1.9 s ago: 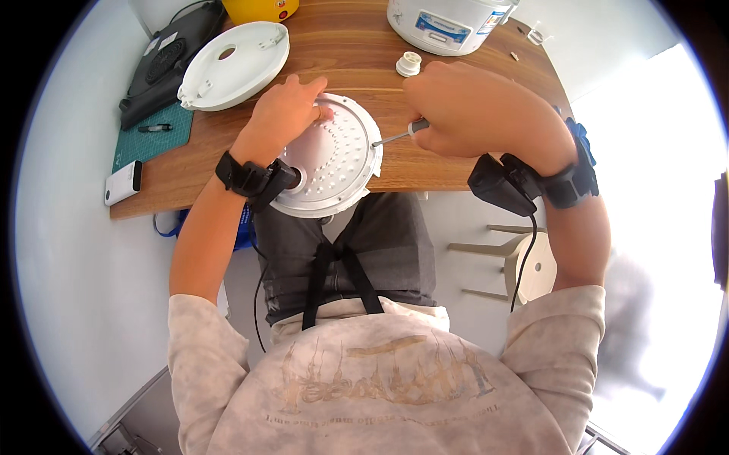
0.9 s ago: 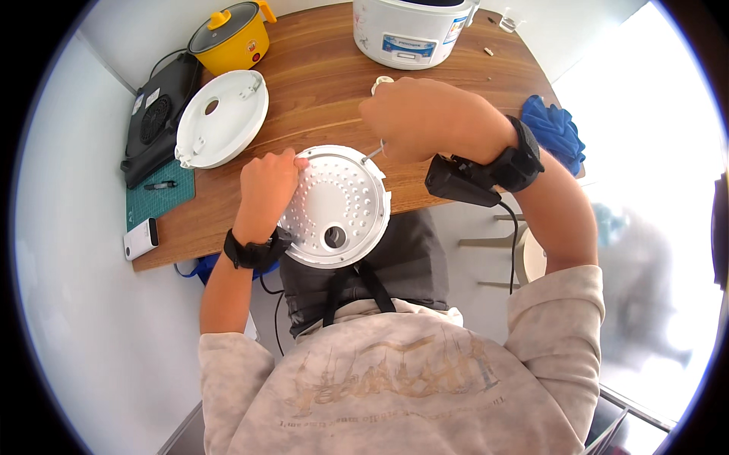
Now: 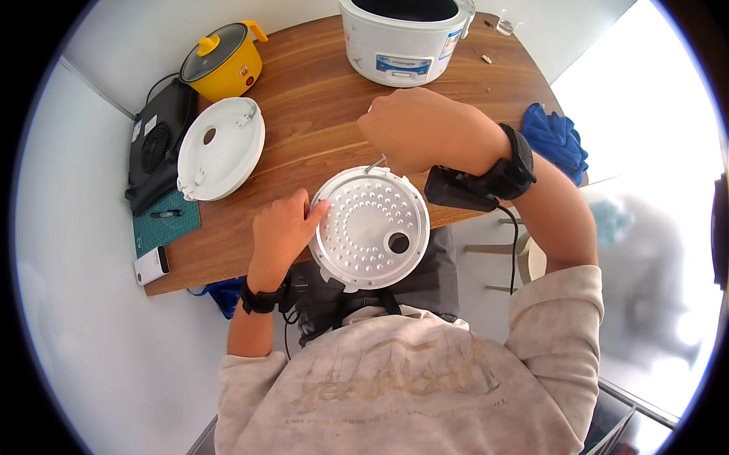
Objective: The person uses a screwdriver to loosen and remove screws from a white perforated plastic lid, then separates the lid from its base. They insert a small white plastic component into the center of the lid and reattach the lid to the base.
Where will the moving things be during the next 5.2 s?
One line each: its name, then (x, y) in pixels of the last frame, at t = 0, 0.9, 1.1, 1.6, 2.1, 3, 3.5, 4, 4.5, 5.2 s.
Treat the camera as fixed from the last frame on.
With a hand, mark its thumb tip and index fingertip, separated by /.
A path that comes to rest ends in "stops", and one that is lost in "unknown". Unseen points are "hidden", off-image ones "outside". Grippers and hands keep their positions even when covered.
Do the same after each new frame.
round dimpled inner lid plate: (368, 227) (397, 216) (394, 212) (390, 210) (397, 210) (388, 206) (387, 211) (357, 198) stops
gray-handled screwdriver: (380, 160) (387, 159) (420, 164) (437, 185) (449, 186) (449, 187) (453, 193) (437, 176) (428, 168) (437, 159)
left hand: (326, 203)/(306, 212) (349, 197)/(331, 201) (344, 191)/(333, 183) (347, 175)/(348, 157) (360, 202)/(364, 185) (419, 233)/(399, 213) (416, 240)/(396, 220) (380, 227)/(366, 209) (334, 213)/(326, 199) (349, 173)/(343, 158)
right hand: (404, 150)/(401, 142) (405, 158)/(410, 147) (425, 171)/(426, 162) (429, 204)/(442, 183) (437, 202)/(435, 185) (438, 201)/(430, 188) (436, 210)/(433, 195) (436, 199)/(444, 181) (437, 182)/(447, 168) (460, 168)/(454, 147)

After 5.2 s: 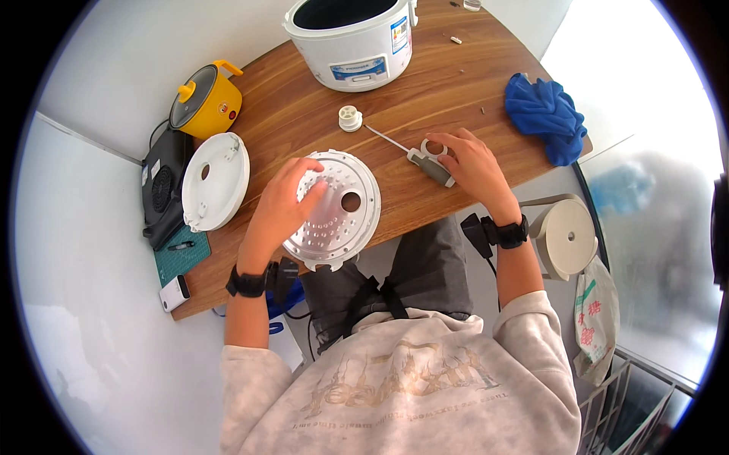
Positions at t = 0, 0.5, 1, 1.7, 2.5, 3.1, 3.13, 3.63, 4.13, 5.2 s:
white outer cooker lid with handle: (215, 182) (210, 182) (212, 181) (226, 181) (256, 223) (281, 220) (282, 220) (287, 222) (293, 226) (299, 227)
small white steam valve: (350, 118) (350, 118) (350, 118) (350, 118) (351, 123) (349, 195) (347, 199) (327, 214) stops
left hand: (323, 185)/(317, 171) (261, 187)/(253, 166) (240, 210)/(238, 190) (238, 237)/(242, 220) (200, 284)/(200, 248) (213, 261)/(224, 228) (213, 259)/(225, 227) (220, 256)/(234, 223) (221, 254)/(240, 223) (225, 241)/(246, 216)
right hand: (444, 159)/(432, 139) (446, 165)/(439, 144) (445, 165)/(441, 148) (456, 156)/(449, 135) (360, 134)/(350, 111) (358, 181)/(347, 178) (356, 185)/(348, 181) (332, 205)/(337, 199) (337, 206)/(352, 187) (363, 209)/(331, 192)

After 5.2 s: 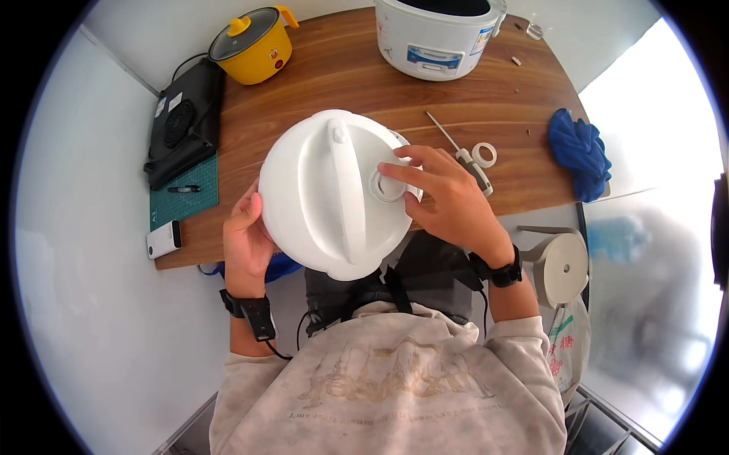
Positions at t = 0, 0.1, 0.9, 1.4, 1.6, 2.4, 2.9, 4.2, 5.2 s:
white outer cooker lid with handle: (337, 195) (338, 195) (339, 194) (355, 193) (357, 187) (385, 182) (393, 176) (323, 161) (390, 198)
small white steam valve: (388, 183) (389, 183) (390, 186) (396, 181) (400, 182) (393, 196) (382, 182) (282, 148) (364, 177)
white sealing ring: (484, 155) (484, 155) (484, 155) (484, 155) (484, 155) (484, 155) (484, 155) (485, 157) (365, 176)
left hand: (252, 190)/(277, 170) (252, 190)/(276, 171) (247, 194)/(270, 172) (264, 180)/(284, 165) (266, 177)/(284, 159) (334, 210)/(292, 145) (398, 254)/(380, 182) (260, 168)/(252, 143) (323, 177)/(333, 160)
right hand: (415, 192)/(391, 165) (413, 197)/(384, 174) (405, 184)/(424, 173) (425, 183)/(402, 175) (425, 180)/(408, 173) (392, 203)/(422, 164) (397, 185)/(425, 168) (497, 172)/(492, 137) (360, 208)/(373, 163)

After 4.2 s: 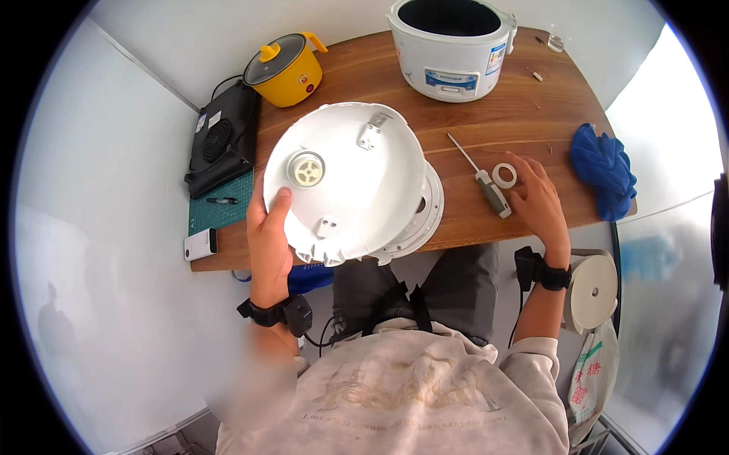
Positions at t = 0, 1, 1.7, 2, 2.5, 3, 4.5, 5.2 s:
white outer cooker lid with handle: (344, 182) (403, 217) (399, 219) (402, 220) (397, 223) (391, 226) (393, 240) (392, 237)
small white steam valve: (306, 169) (379, 197) (382, 201) (375, 202) (375, 207) (376, 213) (380, 229) (379, 223)
white sealing ring: (503, 175) (377, 197) (379, 198) (372, 200) (372, 202) (372, 205) (379, 221) (378, 216)
left hand: (286, 187)/(280, 165) (339, 197)/(352, 181) (348, 205)/(356, 183) (339, 201)/(348, 181) (364, 221)/(349, 186) (367, 229)/(350, 189) (364, 226)/(357, 202) (367, 236)/(358, 197)
right hand: (516, 191)/(510, 154) (372, 225)/(383, 184) (373, 226)/(383, 188) (380, 222)/(378, 182) (385, 217)/(377, 183) (397, 206)/(404, 153) (386, 215)/(407, 184) (403, 226)/(397, 179)

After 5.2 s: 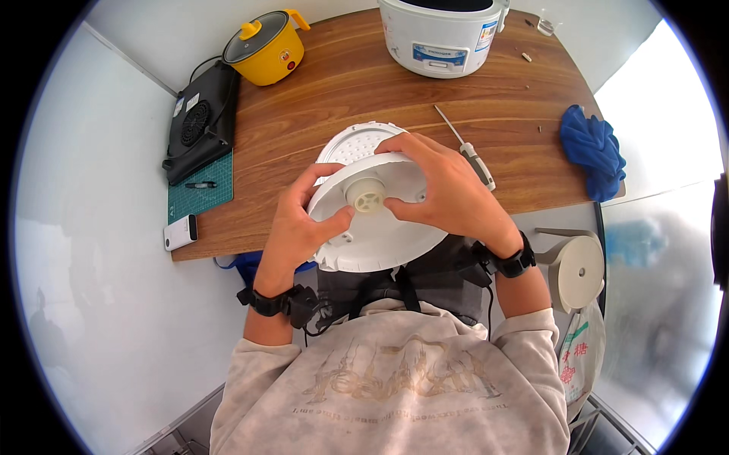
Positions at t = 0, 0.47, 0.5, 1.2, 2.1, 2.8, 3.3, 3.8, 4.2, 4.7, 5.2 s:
left hand: (354, 213)/(344, 173) (356, 211)/(346, 170) (356, 211)/(346, 170) (360, 211)/(344, 170) (348, 210)/(338, 175) (356, 211)/(342, 177) (360, 213)/(343, 177) (354, 203)/(343, 176) (344, 199)/(339, 174) (352, 210)/(344, 177) (349, 213)/(342, 177)
right hand: (392, 202)/(385, 153) (397, 199)/(387, 145) (396, 201)/(386, 145) (387, 206)/(384, 155) (388, 205)/(376, 160) (381, 204)/(375, 162) (371, 202)/(375, 162) (371, 197)/(376, 162) (374, 194)/(380, 165) (374, 199)/(379, 171) (376, 201)/(376, 167)

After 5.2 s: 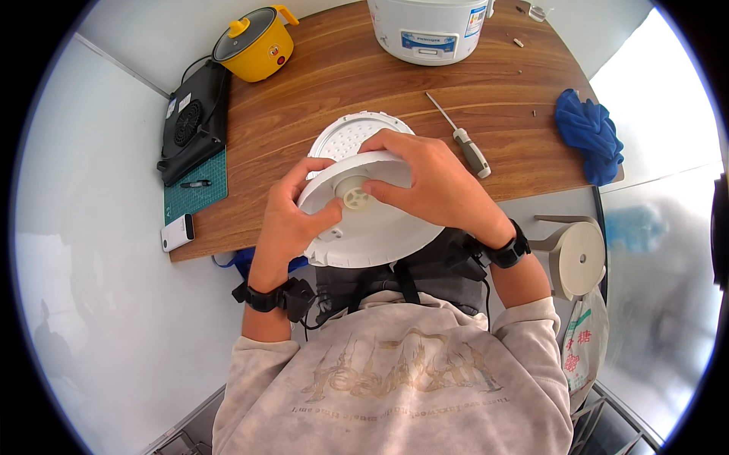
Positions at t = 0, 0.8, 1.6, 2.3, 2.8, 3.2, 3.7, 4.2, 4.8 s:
white outer cooker lid with handle: (371, 210) (373, 214) (370, 196) (374, 195) (373, 199) (374, 200) (375, 202) (363, 208) (284, 221)
small white steam valve: (355, 197) (356, 198) (352, 162) (356, 159) (355, 160) (357, 163) (360, 163) (346, 176) (242, 210)
white sealing ring: (353, 187) (355, 189) (351, 160) (356, 164) (356, 165) (357, 167) (360, 168) (346, 177) (244, 207)
left hand: (342, 202)/(334, 167) (341, 201)/(335, 169) (343, 170)/(341, 144) (349, 166)/(352, 139) (347, 168)/(355, 147) (347, 169)/(353, 144) (349, 174)/(351, 147) (335, 178)/(335, 159) (237, 217)/(232, 193)
right hand: (369, 188)/(367, 155) (374, 202)/(361, 152) (370, 170)/(354, 127) (373, 170)/(359, 147) (379, 165)/(357, 151) (377, 165)/(362, 154) (372, 164)/(368, 153) (367, 179)/(351, 159) (426, 186)/(418, 165)

